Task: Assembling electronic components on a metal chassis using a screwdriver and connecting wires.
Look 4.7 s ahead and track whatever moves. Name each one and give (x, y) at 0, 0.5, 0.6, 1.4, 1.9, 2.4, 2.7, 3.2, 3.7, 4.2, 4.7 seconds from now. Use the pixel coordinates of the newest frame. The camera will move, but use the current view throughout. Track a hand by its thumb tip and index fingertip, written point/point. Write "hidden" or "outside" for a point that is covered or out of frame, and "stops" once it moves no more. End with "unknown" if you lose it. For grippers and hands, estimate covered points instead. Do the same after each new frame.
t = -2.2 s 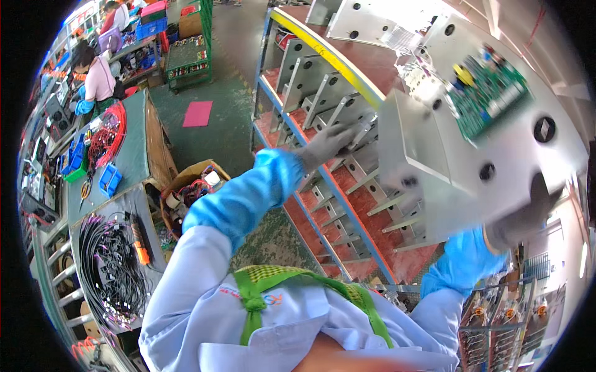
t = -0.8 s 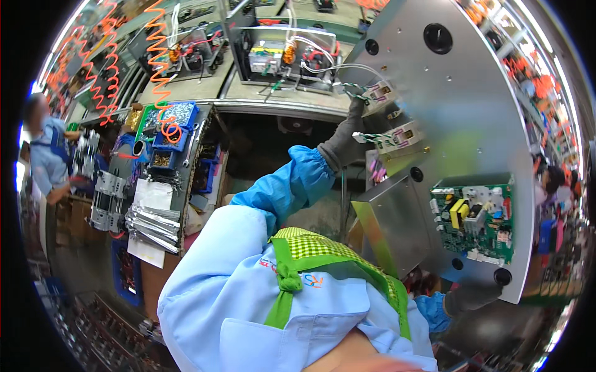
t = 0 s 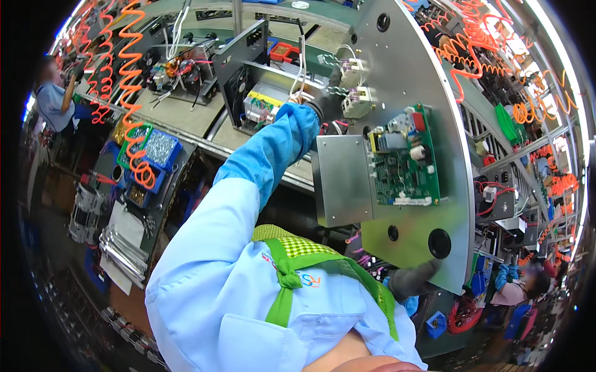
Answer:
silver metal panel with green circuit board: (396, 135) (341, 59) (331, 68) (313, 109) (308, 105) (302, 82) (295, 78) (306, 85) (299, 80) (293, 65) (294, 70)
thin black and red cable with white plug: hidden hidden hidden hidden hidden hidden hidden hidden hidden (278, 63) (294, 29)
left hand: (352, 110)/(359, 99) (271, 50)/(297, 50) (260, 67)/(286, 68) (254, 115)/(264, 121) (253, 76)/(245, 64) (277, 50)/(265, 28) (271, 50)/(259, 31) (275, 49)/(267, 37) (273, 61)/(262, 40) (278, 57)/(266, 39) (278, 60)/(272, 48)
right hand: (439, 268)/(456, 261) (450, 104)/(455, 106) (449, 95)/(450, 95) (392, 114)/(388, 119) (391, 116)/(385, 120) (285, 77)/(276, 75) (312, 103)/(322, 107) (352, 126)/(359, 133) (311, 47)/(313, 44) (280, 69)/(276, 71) (304, 26)/(295, 28)

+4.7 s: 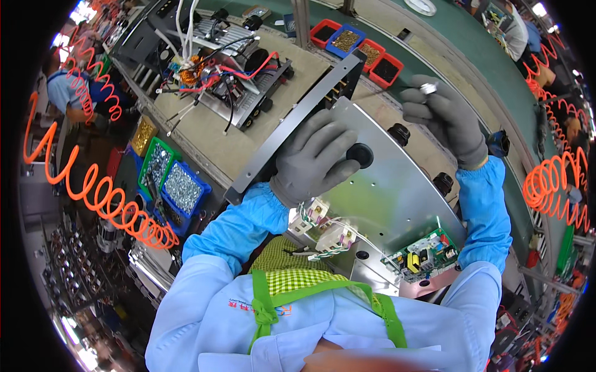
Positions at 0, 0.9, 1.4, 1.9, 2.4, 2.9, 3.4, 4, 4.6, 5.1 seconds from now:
silver metal panel with green circuit board: (374, 221) (380, 216) (386, 184) (382, 176) (375, 185) (374, 205) (376, 217) (372, 218) (376, 222) (379, 225)
thin black and red cable with white plug: (410, 89) (355, 162) (311, 157) (314, 171) (326, 183) (340, 186) (334, 167) (339, 169) (344, 153) (346, 175)
long black and red cable with white plug: hidden hidden hidden (366, 120) (373, 109) (381, 95) (380, 64) (374, 102) (354, 154) (366, 188)
left hand: (357, 162)/(352, 132) (363, 163)/(370, 136) (332, 155)/(330, 148) (331, 168)/(338, 155) (338, 174)/(347, 162) (352, 174)/(355, 164) (345, 164)/(345, 160) (354, 165)/(354, 155) (359, 164)/(356, 148) (370, 167)/(374, 137)
right hand: (431, 94)/(410, 86) (379, 154)/(355, 131) (369, 101)/(379, 99) (358, 112)/(360, 103) (354, 135)/(355, 127) (399, 98)/(392, 90) (426, 101)/(408, 90) (385, 158)/(368, 147) (409, 114)/(406, 95) (371, 221)/(358, 207)

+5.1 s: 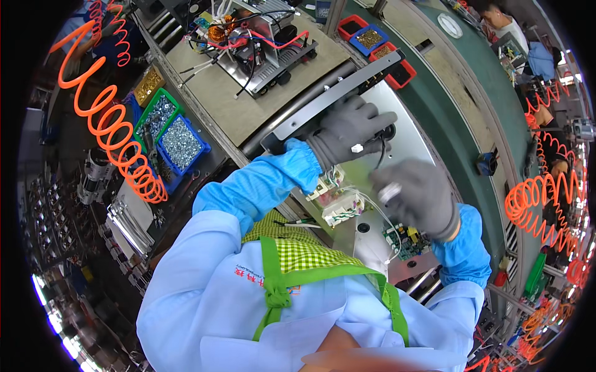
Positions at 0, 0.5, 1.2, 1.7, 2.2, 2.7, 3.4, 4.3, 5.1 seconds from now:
thin black and red cable with white plug: (359, 147) (352, 147) (351, 145) (348, 147) (353, 125) (353, 141) (357, 145) (358, 154) (372, 128)
long black and red cable with white plug: (382, 158) (335, 143) (333, 139) (331, 140) (342, 115) (339, 132) (338, 141) (336, 151) (348, 122)
black cable with yellow and blue wires: hidden hidden (440, 94) (440, 122) (397, 129) (389, 143) (389, 133) (391, 137) (394, 122)
left hand: (382, 143)/(392, 118) (384, 141)/(379, 133) (383, 144)/(377, 137) (381, 141)/(373, 138) (387, 127)/(381, 129) (389, 137)/(382, 134) (380, 144)/(381, 132) (390, 146)/(390, 131) (396, 125)/(392, 118)
right hand: (388, 185)/(381, 169) (401, 159)/(397, 148) (444, 95)/(442, 77) (437, 93)/(420, 82) (396, 131)/(399, 120) (406, 142)/(397, 126) (396, 148)/(384, 138) (402, 160)/(390, 153) (415, 144)/(420, 140)

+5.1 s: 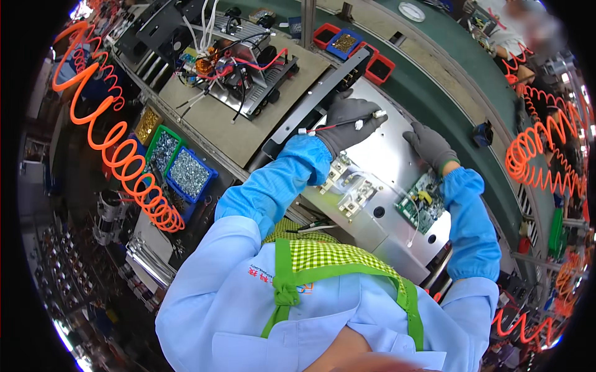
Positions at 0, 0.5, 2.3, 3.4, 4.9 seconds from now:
silver metal panel with green circuit board: (391, 181) (386, 178) (397, 182) (406, 177) (420, 168)
thin black and red cable with white plug: (360, 124) (371, 153) (371, 153) hidden hidden
long black and red cable with white plug: (340, 124) (385, 150) (385, 150) hidden hidden
black cable with yellow and blue wires: (379, 114) (360, 109) (360, 109) hidden hidden
thick white cable with metal lug: hidden hidden (320, 241) (320, 241) (431, 155)
left hand: (384, 118)/(378, 113) (361, 199)/(379, 185) (365, 197)/(371, 211) (383, 172)/(387, 193) (394, 160)/(386, 175)
right hand: (406, 134)/(412, 129) (400, 132)/(406, 134) (409, 263)/(408, 249) (432, 254)/(443, 241) (395, 185)/(400, 177)

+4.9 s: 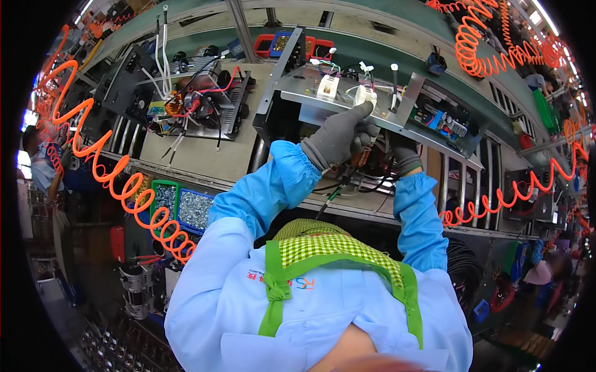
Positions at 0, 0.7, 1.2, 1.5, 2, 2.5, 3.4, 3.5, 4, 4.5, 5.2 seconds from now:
silver metal panel with green circuit board: (391, 100) (385, 107) (389, 110) (389, 111) (387, 113) (392, 113) (377, 121) (376, 126) (373, 134) (373, 136) (365, 139)
thick white cable with metal lug: (395, 88) (397, 101) (387, 95) stops
thick white cable with black tip: hidden (344, 190) (344, 199) (378, 165) (385, 150) (399, 120) (395, 116) (398, 120) (395, 131) (403, 136) (396, 140)
left hand: (367, 105)/(368, 122) (368, 109)/(371, 130) (375, 111)/(376, 131) (375, 114)/(376, 134) (372, 117)/(374, 135) (373, 122)/(381, 133) (361, 141)/(361, 163) (361, 143)/(362, 167) (351, 155)/(357, 171) (345, 165)/(355, 174) (296, 183)/(284, 177)
right hand: (382, 138)/(383, 129) (371, 143)/(373, 132) (358, 186)/(350, 179) (375, 167)/(373, 169) (380, 162)/(377, 149) (373, 157)/(377, 149) (371, 158)/(373, 146) (373, 160)/(374, 148) (365, 167)/(368, 157) (379, 178)/(382, 169) (353, 213)/(349, 206)

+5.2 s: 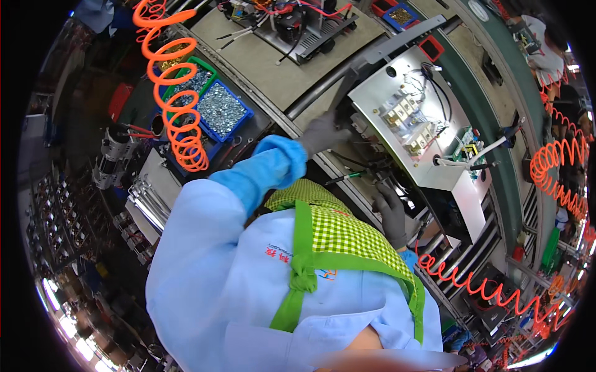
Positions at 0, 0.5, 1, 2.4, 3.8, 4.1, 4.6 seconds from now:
silver metal panel with green circuit board: (438, 144) (438, 144) (438, 144) (438, 144) (445, 170) stops
thin black cable with white plug: hidden (346, 133) (318, 142) (367, 159) (413, 101) (409, 101) hidden
left hand: (347, 132)/(336, 119) (344, 131)/(344, 123) (311, 162)/(313, 158) (362, 158)/(363, 155) (401, 116)/(404, 108) (401, 113)/(404, 104) unknown
right hand: (381, 196)/(380, 186) (349, 140)/(353, 130) (331, 151)/(329, 141) (381, 185)/(387, 183) (449, 102)/(443, 75) stops

